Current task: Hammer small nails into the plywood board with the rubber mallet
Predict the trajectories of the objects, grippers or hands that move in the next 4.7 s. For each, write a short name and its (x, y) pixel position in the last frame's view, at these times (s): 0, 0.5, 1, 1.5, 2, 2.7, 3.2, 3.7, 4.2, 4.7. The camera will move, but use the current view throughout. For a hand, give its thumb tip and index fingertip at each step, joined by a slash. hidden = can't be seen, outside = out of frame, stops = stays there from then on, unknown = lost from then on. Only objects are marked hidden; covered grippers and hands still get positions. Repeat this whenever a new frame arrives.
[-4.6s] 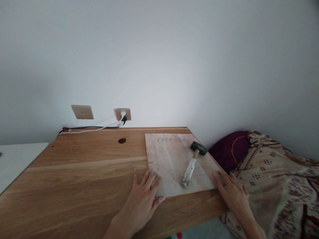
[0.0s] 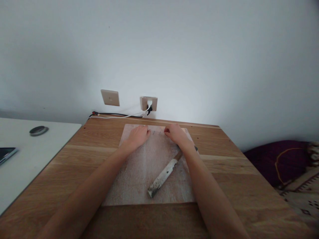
pale plywood board: (155, 160) (155, 160) (155, 160) (155, 160) (155, 160) (155, 160) (155, 160) (155, 160) (157, 157) (114, 154)
bunch of small nails: hidden (145, 127) (149, 129) (154, 131) (158, 138) (157, 143) (159, 144) (67, 166) stops
left hand: (148, 131)/(147, 134) (148, 124)/(147, 125) (152, 132)/(154, 132) (155, 127)/(154, 128) (161, 133)/(160, 136) (153, 147)/(156, 149) (154, 146)/(159, 148) (137, 171)/(149, 165) (122, 200)/(128, 189) (62, 201)/(76, 191)
right hand: (168, 133)/(164, 134) (161, 132)/(157, 132) (165, 129)/(160, 128) (164, 126)/(158, 125) (159, 122)/(153, 121) (162, 120)/(156, 120) (161, 122)/(156, 120) (176, 122)/(169, 119) (202, 189)/(198, 179) (156, 195)/(156, 177)

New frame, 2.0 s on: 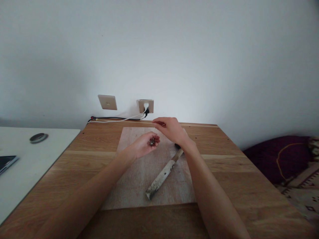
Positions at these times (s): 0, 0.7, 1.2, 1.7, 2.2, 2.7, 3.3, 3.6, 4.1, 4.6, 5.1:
pale plywood board: (152, 161) (152, 161) (152, 161) (152, 161) (155, 159) (113, 157) (104, 157) (104, 158) (146, 163) (151, 165) (150, 165)
bunch of small nails: (152, 141) (152, 145) (154, 146) (152, 157) stops
left hand: (158, 135)/(157, 138) (151, 149)/(154, 151) (152, 149)/(157, 150) (134, 174)/(147, 168) (121, 204)/(126, 193) (62, 208)/(76, 196) unknown
right hand: (155, 124)/(150, 124) (158, 123)/(153, 122) (157, 124)/(152, 123) (170, 125)/(163, 122) (201, 189)/(197, 179) (154, 197)/(155, 179) (145, 193)/(147, 173) (146, 197)/(146, 178) (197, 194)/(194, 185) (201, 202)/(197, 189) (165, 179)/(163, 168)

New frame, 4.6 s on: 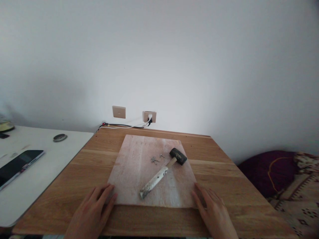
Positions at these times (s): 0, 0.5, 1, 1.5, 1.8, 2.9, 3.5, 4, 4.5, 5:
black-headed rubber mallet: (164, 171) (164, 171) (182, 182) (197, 174) (198, 173) (189, 162) (189, 164) stops
left hand: (109, 198)/(116, 190) (132, 175)/(136, 173) (162, 156)/(163, 155) (168, 145)/(172, 143) (172, 145)/(174, 145) (172, 148)/(176, 142) stops
right hand: (194, 197)/(192, 188) (165, 173)/(163, 167) (176, 177)/(179, 174) (191, 176)/(197, 158) (192, 176)/(190, 165) (182, 161)/(183, 156) (183, 164)/(185, 158) stops

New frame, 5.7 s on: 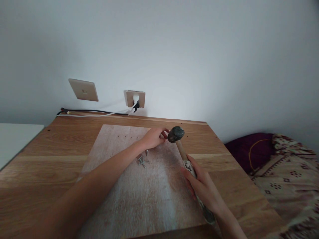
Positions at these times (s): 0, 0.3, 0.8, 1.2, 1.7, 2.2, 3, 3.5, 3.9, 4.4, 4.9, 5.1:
black-headed rubber mallet: (188, 166) (188, 165) (187, 165) (189, 166) (187, 166) (187, 166) (187, 165) (181, 154) (184, 161) (176, 162) (178, 162) (181, 161)
left hand: (163, 140)/(169, 134) (163, 141)/(169, 134) (163, 140)/(169, 134) (165, 140)/(169, 134) (144, 154)/(144, 155) (157, 138)/(160, 137) (157, 139)/(161, 133) (158, 139)/(161, 132) (157, 139)/(161, 131) (155, 139)/(160, 131) (150, 149)/(154, 144) (144, 166)/(148, 167)
right hand: (181, 167)/(181, 155) (181, 166)/(182, 154) (180, 166)/(181, 155) (181, 164)/(180, 157) (180, 164)/(178, 159) (180, 164)/(178, 159) (178, 165)/(178, 165) (175, 159)/(172, 153) (176, 162)/(173, 156) (170, 163)/(166, 153) (172, 162)/(169, 150) (173, 163)/(170, 157)

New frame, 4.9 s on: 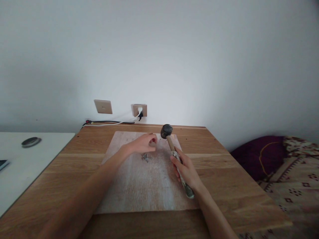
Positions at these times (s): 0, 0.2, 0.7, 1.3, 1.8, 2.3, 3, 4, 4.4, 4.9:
black-headed rubber mallet: (176, 157) (177, 155) (177, 156) (175, 156) (168, 158) (167, 157) (167, 158) (168, 140) (166, 146) (165, 147)
left hand: (153, 149)/(156, 145) (149, 161)/(151, 161) (153, 138)/(155, 138) (154, 141)/(156, 141) (152, 141)/(156, 136) (152, 141)/(156, 135) (151, 141)/(156, 135) (141, 152)/(141, 150) (140, 150)/(140, 150) (144, 140)/(146, 142)
right hand: (170, 156)/(168, 149) (170, 156)/(169, 153) (171, 155)/(170, 154) (169, 155)/(168, 153) (163, 158)/(161, 154) (162, 158)/(160, 155) (162, 158)/(159, 152) (164, 140)/(163, 139) (161, 145)/(159, 139) (160, 147)/(158, 145)

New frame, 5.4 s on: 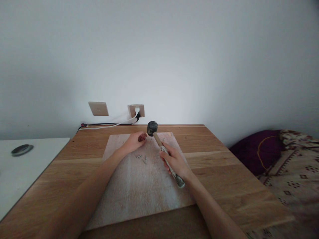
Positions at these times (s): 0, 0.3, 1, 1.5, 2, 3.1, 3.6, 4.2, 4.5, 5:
black-headed rubber mallet: (164, 151) (162, 152) (161, 154) (162, 152) (162, 152) (161, 152) (154, 154) (153, 157) (153, 157) (162, 151)
left hand: (145, 141)/(147, 139) (145, 142)/(147, 137) (143, 142)/(146, 136) (139, 159)/(136, 153) (132, 151)/(132, 151) (138, 142)/(139, 142) (139, 142)/(140, 136) (137, 142)/(140, 133) (137, 142)/(140, 134) (138, 160)/(142, 161)
right hand: (158, 152)/(155, 147) (157, 154)/(153, 150) (156, 156)/(153, 154) (156, 155)/(153, 150) (156, 155)/(154, 151) (154, 155)/(152, 152) (149, 157)/(147, 154) (148, 159)/(145, 152) (148, 159)/(145, 154) (156, 152)/(157, 153)

